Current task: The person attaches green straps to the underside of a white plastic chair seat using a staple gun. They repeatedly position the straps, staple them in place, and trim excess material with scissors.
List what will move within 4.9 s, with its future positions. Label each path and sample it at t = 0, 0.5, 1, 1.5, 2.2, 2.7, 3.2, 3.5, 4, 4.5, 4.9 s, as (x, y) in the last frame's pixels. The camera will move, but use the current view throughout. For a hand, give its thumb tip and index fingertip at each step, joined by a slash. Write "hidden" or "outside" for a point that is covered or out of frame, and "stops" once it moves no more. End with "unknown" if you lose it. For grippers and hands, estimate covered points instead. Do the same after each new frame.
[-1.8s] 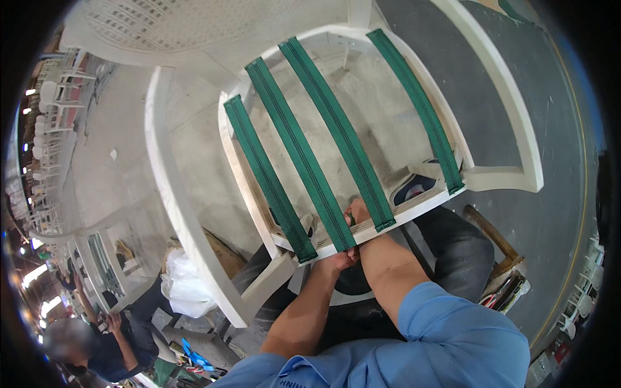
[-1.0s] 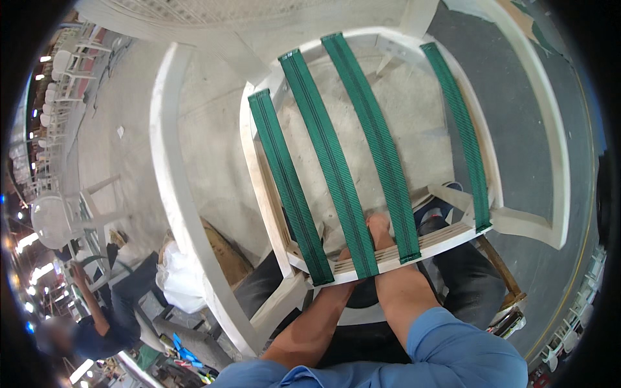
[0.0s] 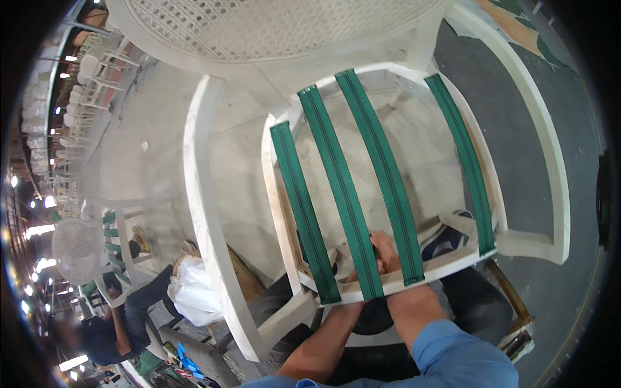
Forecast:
long green webbing strap: (371, 283) (387, 267) (383, 268) (378, 270) (390, 264) (391, 264) (392, 260) (391, 261) (385, 294) (360, 276) (356, 280)
gray pneumatic staple gun: (519, 345) (519, 345) (514, 352) (535, 370) (393, 328) (395, 323) (380, 328) (386, 345) (435, 375) (402, 334) (395, 332)
left hand: (369, 261)/(374, 259) (354, 238)/(359, 238) (349, 234)/(353, 239) (369, 233)/(370, 238) (379, 228)/(383, 240) (378, 226)/(384, 239) (377, 226)/(384, 240) (384, 237)/(389, 251) (379, 303)/(389, 298) (358, 247)/(371, 252) (358, 246)/(373, 250)
right hand: (393, 215)/(377, 222) (431, 311)/(417, 314) (515, 343)/(519, 344) (541, 359)/(548, 350) (387, 315)/(396, 306) (385, 314)/(400, 285) (374, 317)/(386, 301) (381, 325)/(390, 316) (426, 343)/(430, 338) (389, 313)/(397, 306) (383, 307)/(393, 301)

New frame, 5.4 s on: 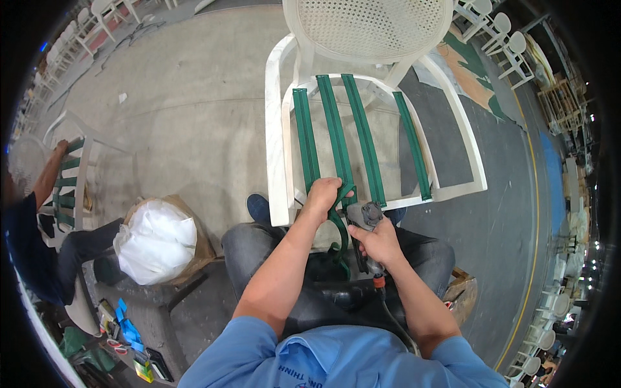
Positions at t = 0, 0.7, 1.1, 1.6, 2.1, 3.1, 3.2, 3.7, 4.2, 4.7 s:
long green webbing strap: (335, 210) (312, 207) (305, 201) (318, 207) (330, 211) (337, 208) (336, 208) (335, 205) (352, 248) (334, 230)
gray pneumatic staple gun: (366, 229) (490, 317) (470, 311) stops
red and white scissors: (450, 304) (450, 304) (450, 304) (450, 304) (453, 322) (380, 208) (378, 207) (448, 234) (439, 311) (461, 307)
left hand: (340, 179)/(349, 185) (321, 176)/(325, 183) (315, 173)/(318, 180) (321, 175)/(325, 181) (336, 177)/(339, 189) (341, 185)/(344, 196) (340, 184)/(343, 196) (330, 194)/(331, 190) (341, 252)/(340, 244) (328, 230)/(327, 222)
right hand: (352, 227)/(357, 225) (488, 305)/(485, 306) (469, 302)/(465, 302) (464, 306)/(471, 308) (448, 310)/(451, 303) (382, 218)/(375, 205) (381, 218)/(374, 205) (427, 242)/(442, 227) (434, 311)/(445, 309) (472, 210)/(482, 202)

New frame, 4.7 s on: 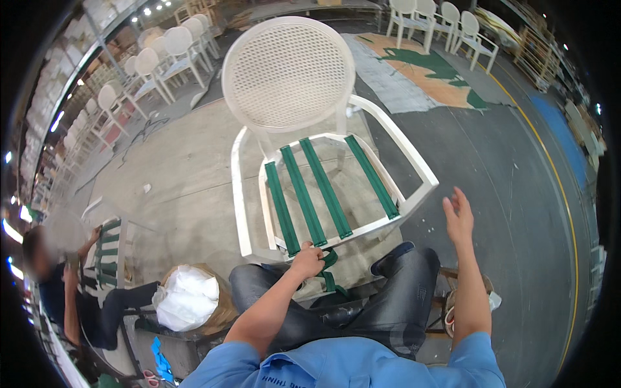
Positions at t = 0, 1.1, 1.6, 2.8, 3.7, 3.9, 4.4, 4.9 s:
white cane-back armchair: (318, 170) (319, 187) (316, 172) stops
long green webbing strap: (328, 262) (314, 262) (276, 213) (363, 225) (373, 249) (372, 217) (353, 215) (353, 233)
left hand: (322, 263)/(321, 257) (301, 263)/(301, 259) (260, 225)/(257, 211) (375, 238)/(382, 244) (380, 227)/(385, 231) (378, 208)/(390, 201) (351, 201)/(352, 196) (356, 225)/(353, 219)
right hand: (446, 200)/(456, 188) (412, 239)/(417, 225) (319, 296)/(326, 271) (384, 230)/(368, 244) (404, 223)/(364, 230) (382, 229)/(382, 216) (374, 205)/(381, 199) (371, 223)/(370, 215)

